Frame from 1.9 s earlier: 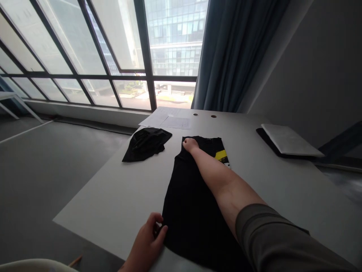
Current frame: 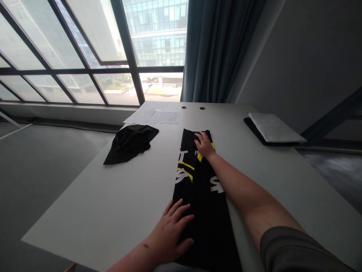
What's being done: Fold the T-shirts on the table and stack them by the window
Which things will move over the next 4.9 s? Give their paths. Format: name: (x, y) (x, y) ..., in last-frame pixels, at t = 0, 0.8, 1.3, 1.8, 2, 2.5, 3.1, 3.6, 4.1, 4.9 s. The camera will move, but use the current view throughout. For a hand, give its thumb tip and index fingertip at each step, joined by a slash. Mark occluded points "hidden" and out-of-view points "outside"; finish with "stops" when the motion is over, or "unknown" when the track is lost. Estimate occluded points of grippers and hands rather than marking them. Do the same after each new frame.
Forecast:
black T-shirt with yellow and white print: (199, 184) (201, 195) (201, 191) (204, 199) (203, 190) (200, 179) (199, 182) (200, 183) (202, 189) (200, 209)
left hand: (189, 245)/(195, 217) (160, 248)/(177, 252) (172, 230)/(183, 223) (178, 233)/(182, 227) (181, 196)/(182, 191) (176, 181)/(176, 173) (184, 190)/(185, 187) (185, 225)/(188, 212) (174, 220)/(175, 220) (176, 202)/(178, 200)
right hand: (196, 141)/(196, 135) (245, 261)/(229, 252) (230, 246)/(218, 228) (238, 247)/(238, 257) (231, 204)/(227, 209) (225, 191)/(225, 186) (207, 211)/(203, 194) (213, 228)/(209, 209) (231, 236)/(226, 235) (225, 210)/(224, 211)

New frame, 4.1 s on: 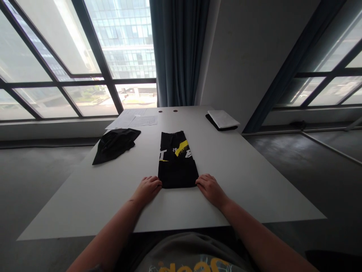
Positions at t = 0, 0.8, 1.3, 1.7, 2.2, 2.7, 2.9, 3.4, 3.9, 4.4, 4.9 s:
black T-shirt with yellow and white print: (176, 160) (178, 175) (178, 178) (179, 178) (178, 177) (178, 176) (178, 178) (179, 181) (179, 179) (179, 178) (179, 181)
left hand: (160, 186)/(162, 187) (161, 175)/(162, 175) (165, 145)/(164, 141) (163, 143)/(161, 140) (162, 139)/(162, 139) (161, 156)/(161, 155) (159, 164)/(162, 163) (176, 161)/(178, 153) (163, 163)/(168, 163) (171, 157)/(172, 159) (167, 160)/(166, 152)
right hand: (197, 184)/(195, 185) (194, 172)/(193, 173) (184, 148)/(184, 143) (187, 143)/(187, 139) (184, 137)/(185, 137) (190, 156)/(187, 155) (194, 162)/(190, 162) (180, 163)/(177, 153) (187, 162)/(185, 162) (184, 155)/(182, 156) (182, 159)/(182, 151)

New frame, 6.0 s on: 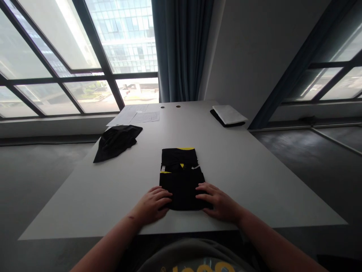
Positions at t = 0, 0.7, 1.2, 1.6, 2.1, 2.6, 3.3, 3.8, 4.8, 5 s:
black T-shirt with yellow and white print: (182, 179) (183, 183) (180, 172) (181, 172) (182, 173) (181, 173) (181, 172) (182, 173) (181, 189) (181, 187)
left hand: (165, 209)/(173, 203) (161, 188)/(163, 189) (164, 158)/(162, 159) (164, 158)/(165, 159) (184, 171)/(182, 161) (180, 188)/(186, 176) (183, 179)/(187, 170) (178, 164)/(178, 158) (181, 169)/(180, 168) (180, 166)/(179, 166)
right hand: (206, 209)/(196, 198) (207, 186)/(205, 189) (193, 158)/(194, 156) (196, 157)/(195, 157) (186, 169)/(187, 159) (191, 167)/(187, 159) (192, 167)/(187, 159) (191, 167)/(186, 159) (190, 165)/(187, 158) (191, 166)/(188, 155)

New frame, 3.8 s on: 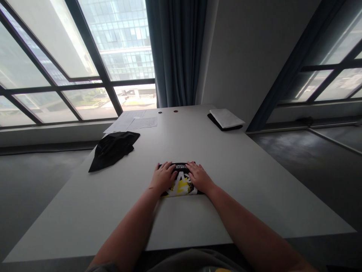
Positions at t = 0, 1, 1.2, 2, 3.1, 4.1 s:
black T-shirt with yellow and white print: (180, 180) (178, 193) (178, 191) (180, 191) (218, 122) hidden
left hand: (176, 171)/(176, 164) (180, 175)/(178, 174) (179, 173)/(177, 172) (179, 174)/(175, 177) (187, 162)/(193, 163) (177, 149)/(177, 148)
right hand: (190, 173)/(184, 165) (188, 172)/(185, 164) (189, 172)/(186, 161) (190, 176)/(185, 171) (217, 116)/(213, 117) unknown

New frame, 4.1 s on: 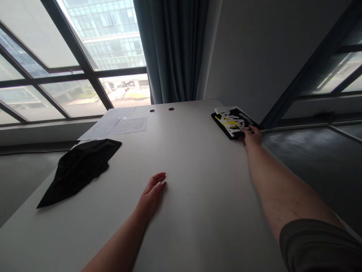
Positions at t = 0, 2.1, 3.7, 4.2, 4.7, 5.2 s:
black Nike T-shirt: (81, 169) (81, 169) (81, 169) (77, 169) (130, 182) (168, 182)
left hand: (161, 181)/(163, 174) (164, 185)/(167, 180) (163, 186)/(167, 177) (106, 167)/(104, 162) (155, 211)/(160, 200) (139, 207)/(143, 190)

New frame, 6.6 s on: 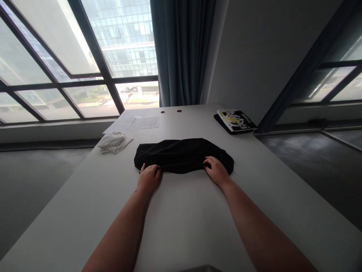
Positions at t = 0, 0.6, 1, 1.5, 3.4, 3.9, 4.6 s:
black Nike T-shirt: (183, 156) (185, 160) (186, 158) (189, 156) (189, 206) hidden (191, 225)
left hand: (159, 169)/(161, 169) (159, 168)/(159, 166) (149, 169)/(154, 164) (158, 172)/(160, 173) (127, 194)/(130, 191) (50, 143)/(66, 139) (142, 164)/(142, 157)
right hand: (206, 165)/(202, 164) (191, 181)/(187, 176) (210, 162)/(207, 162) (192, 175)/(190, 174) (251, 181)/(248, 171) outside/(331, 130) (222, 163)/(219, 154)

